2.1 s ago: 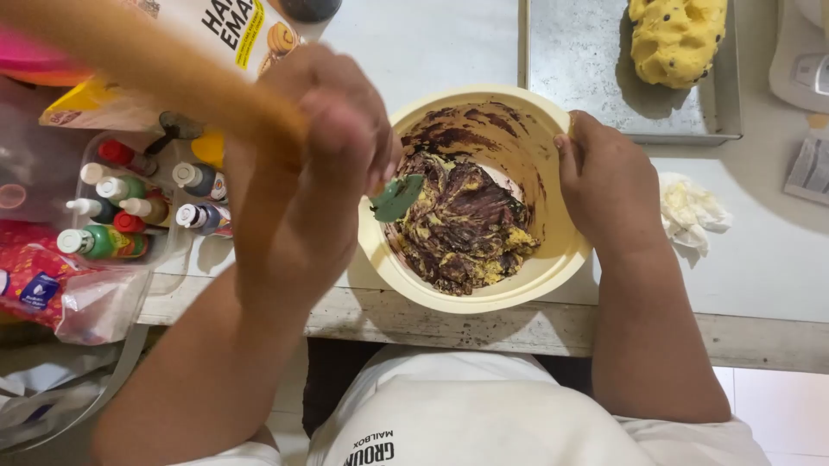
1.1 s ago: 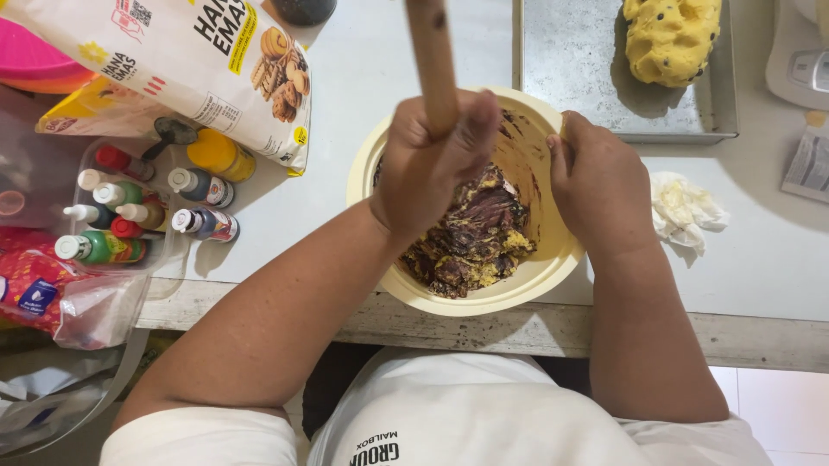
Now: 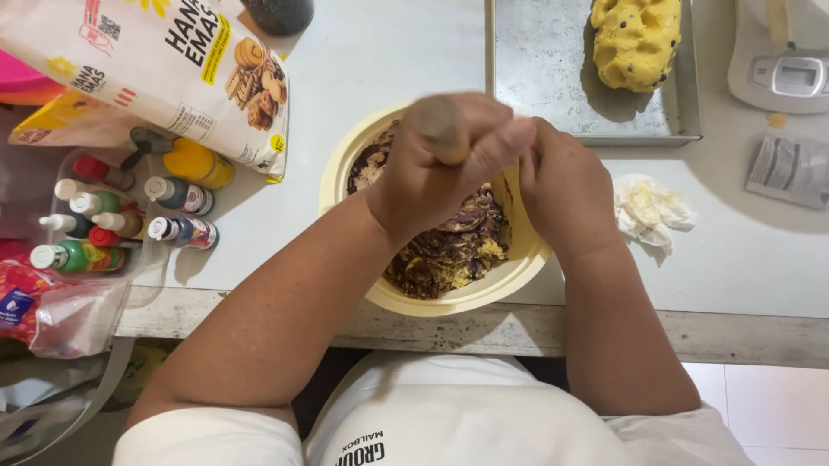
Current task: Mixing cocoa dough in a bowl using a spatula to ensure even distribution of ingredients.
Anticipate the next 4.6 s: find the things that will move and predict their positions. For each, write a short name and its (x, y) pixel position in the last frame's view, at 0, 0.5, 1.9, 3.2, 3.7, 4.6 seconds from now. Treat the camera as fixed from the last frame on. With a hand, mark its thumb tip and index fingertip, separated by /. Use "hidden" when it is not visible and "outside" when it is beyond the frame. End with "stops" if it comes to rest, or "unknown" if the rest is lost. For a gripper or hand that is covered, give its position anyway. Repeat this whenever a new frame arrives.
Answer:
cream plastic mixing bowl: (438, 207) (445, 211) (453, 211) (451, 225) stops
teal spatula with wooden handle: (451, 155) (333, 235) (430, 149) (281, 172) (417, 189) (275, 130)
marbled cocoa dough: (449, 243) (438, 231) (447, 231) (401, 230) (435, 241) (405, 233)
left hand: (522, 130)/(476, 181) (382, 229)/(358, 267) (482, 124)/(456, 173) (333, 122)/(332, 196) (463, 167)/(450, 224) (281, 72)/(313, 135)
right hand: (526, 141)/(524, 151) (521, 140)/(531, 129) (526, 164)/(537, 131) (514, 170)/(527, 170) (514, 169)/(536, 172) (513, 172)/(520, 160)

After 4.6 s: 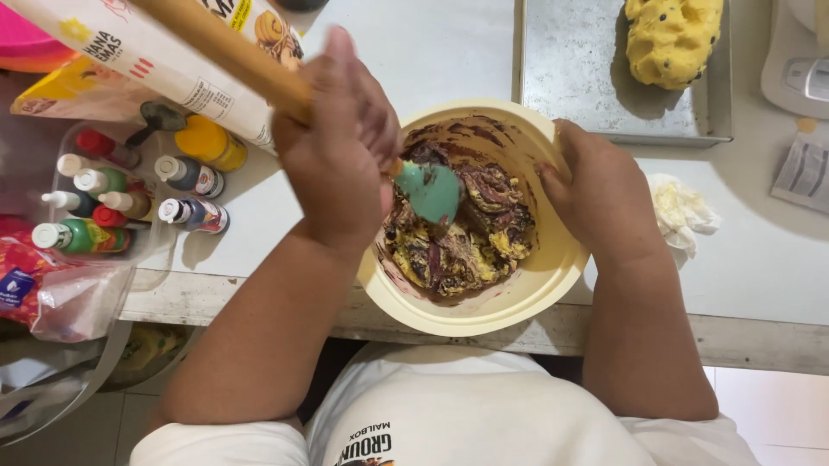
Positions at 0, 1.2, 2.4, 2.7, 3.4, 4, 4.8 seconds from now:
teal spatula with wooden handle: (324, 114) (369, 135) (504, 149) (526, 138) (661, 195) (634, 127) (668, 255)
marbled cocoa dough: (461, 233) (462, 243) (469, 250) (443, 251) (443, 251) (433, 217) (445, 223)
left hand: (337, 50)/(362, 121) (399, 81)/(405, 159) (569, 150)/(520, 184) (562, 161)/(535, 134) (383, 146)/(380, 150) (380, 187)/(366, 154) (385, 198)/(375, 150)
right hand: (545, 168)/(551, 155) (549, 172)/(563, 168) (562, 155)/(563, 151) (644, 107)/(791, 29) (652, 198)/(626, 168) (640, 145)/(575, 120) (655, 255)/(631, 264)

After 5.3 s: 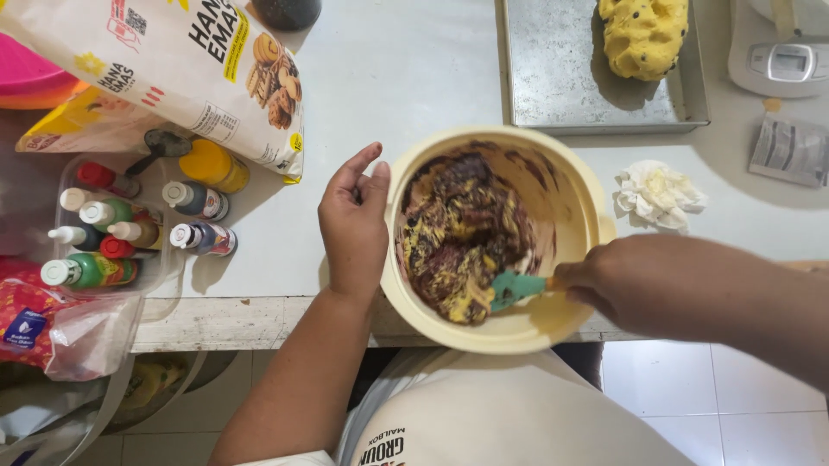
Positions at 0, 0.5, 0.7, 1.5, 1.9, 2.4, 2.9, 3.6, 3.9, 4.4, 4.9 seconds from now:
cream plastic mixing bowl: (495, 239) (497, 254) (500, 254) (483, 199) (478, 189) (474, 189) (477, 188) (481, 182) (482, 180) (481, 178) (478, 173)
teal spatula with wooden handle: (635, 278) (619, 301) (612, 309) (578, 263) (571, 242) (611, 203) (566, 253) (652, 183) (580, 238) (637, 199) (593, 248)
marbled cocoa dough: (464, 238) (465, 248) (464, 247) (449, 181) (448, 173) (448, 178) (449, 177) (448, 192) (453, 181) stops
left hand: (382, 168)/(377, 147) (416, 179)/(414, 171) (415, 182)/(412, 177) (367, 148)/(373, 145) (360, 155)/(366, 151) (371, 158)/(367, 154) (370, 156)/(368, 152) (375, 157)/(372, 153) (373, 156)/(371, 153) (375, 155)/(371, 151) (366, 156)/(362, 154)
right hand: (570, 297)/(561, 299) (564, 315)/(561, 307) (544, 303)/(540, 299) (549, 252)/(530, 259) (569, 225)/(560, 244) (595, 209)/(568, 174) (566, 261)/(490, 218) (659, 189)/(604, 135) (583, 255)/(504, 203) (631, 195)/(590, 180) (594, 255)/(522, 224)

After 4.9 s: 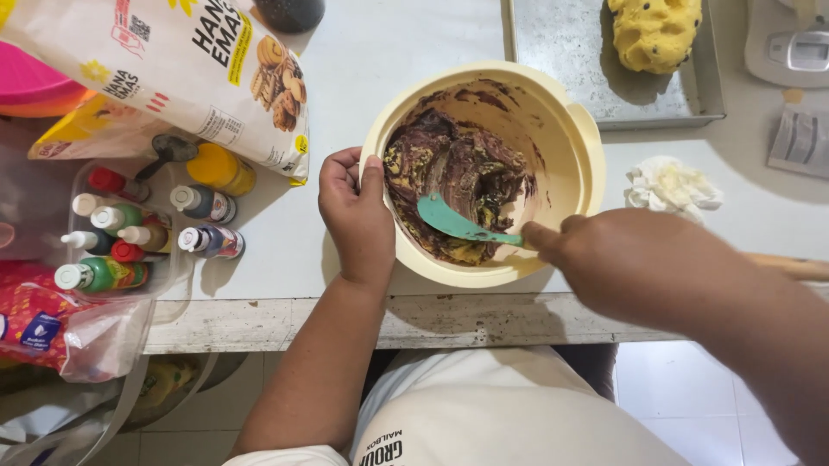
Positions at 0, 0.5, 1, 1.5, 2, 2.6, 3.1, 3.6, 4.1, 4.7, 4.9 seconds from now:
cream plastic mixing bowl: (483, 175) (482, 173) (471, 173) (466, 173) (461, 170) (462, 186) (460, 190) (467, 190) (463, 190) stops
teal spatula with wooden handle: (602, 250) (556, 210) (660, 192) (670, 173) (646, 185) (650, 203) (618, 200) (585, 138) (569, 136) (593, 227) (601, 241)
marbled cocoa dough: (456, 184) (458, 185) (435, 183) (441, 180) (436, 173) (440, 179) (444, 178) (444, 183) (440, 191) (440, 200) (437, 199)
left hand: (371, 160)/(366, 158) (371, 160)/(366, 156) (363, 148)/(359, 145) (377, 190)/(350, 164) (359, 155)/(346, 125) (374, 190)/(349, 147) (373, 180)/(349, 141) (372, 180)/(348, 144) (360, 164)/(346, 136) (361, 156)/(342, 128) (365, 151)/(347, 116)
right hand: (603, 257)/(529, 226) (548, 223)/(495, 193) (637, 196)/(599, 164) (644, 180)/(622, 139) (639, 190)/(613, 155) (677, 226)/(625, 163) (611, 213)/(579, 154) (572, 150)/(542, 130) (546, 151)/(522, 142) (565, 238)/(537, 218) (597, 244)/(538, 220)

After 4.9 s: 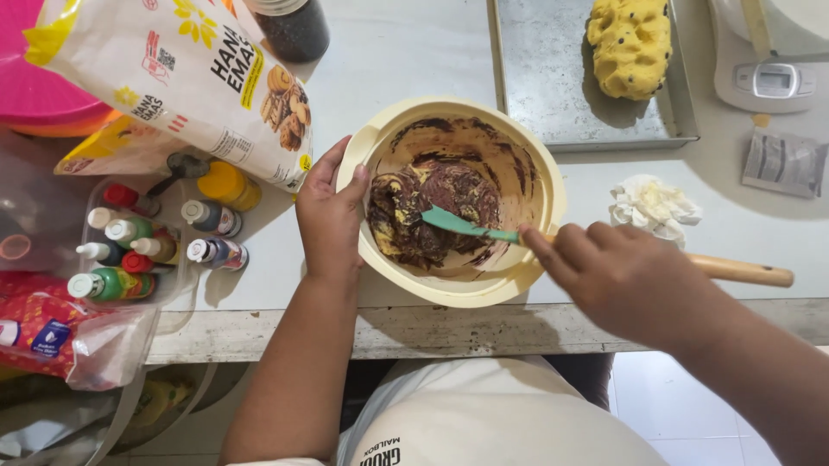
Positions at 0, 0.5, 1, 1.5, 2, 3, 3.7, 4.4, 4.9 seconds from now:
cream plastic mixing bowl: (451, 202) (449, 188) (454, 184) (455, 187) (459, 189) stops
teal spatula with wooden handle: (583, 249) (623, 163) (625, 141) (605, 130) (618, 131) (630, 159) (592, 240) (526, 288) (510, 293)
marbled cocoa dough: (431, 211) (426, 194) (431, 192) (435, 192) (439, 190) (444, 192) (440, 212) (430, 210) (425, 196)
left hand: (365, 167)/(348, 136) (378, 143)/(362, 96) (388, 140)/(373, 93) (391, 146)/(374, 97) (393, 149)/(376, 100) (398, 154)/(380, 105) (394, 161)/(375, 116) (350, 153)/(366, 114) (345, 165)/(358, 128)
right hand: (580, 252)/(524, 230) (630, 158)/(566, 142) (605, 148)/(561, 110) (578, 126)/(523, 108) (609, 125)/(560, 112) (644, 174)/(578, 135) (557, 254)/(536, 231) (503, 287)/(501, 272) (493, 282)/(465, 284)

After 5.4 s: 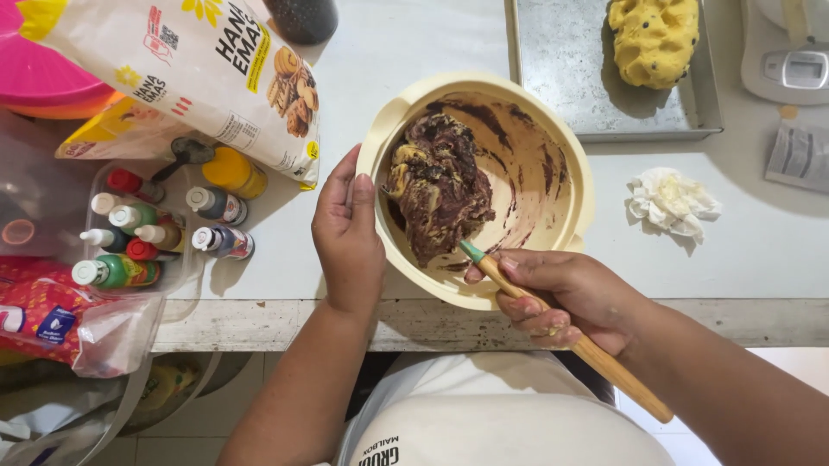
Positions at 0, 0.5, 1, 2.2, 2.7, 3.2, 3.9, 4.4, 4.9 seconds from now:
teal spatula with wooden handle: (521, 294) (557, 266) (597, 256) (639, 219) (690, 209) (598, 228) (577, 269) (627, 258) (616, 208)
marbled cocoa dough: (439, 185) (452, 167) (476, 173) (458, 180) (465, 184) (461, 184) (459, 195) stops
left hand: (355, 178)/(356, 150) (350, 189)/(347, 163) (358, 189)/(348, 154) (376, 207)/(353, 169) (369, 171)/(349, 138) (372, 186)/(365, 151) (369, 188)/(359, 163) (371, 188)/(365, 169) (372, 186)/(368, 167)
right hand: (502, 265)/(470, 280) (550, 240)/(511, 256) (596, 236)/(564, 258) (598, 228)/(602, 203) (664, 208)/(659, 197) (592, 240)/(561, 194) (588, 284)/(520, 238) (647, 280)/(598, 252) (600, 222)/(574, 189)

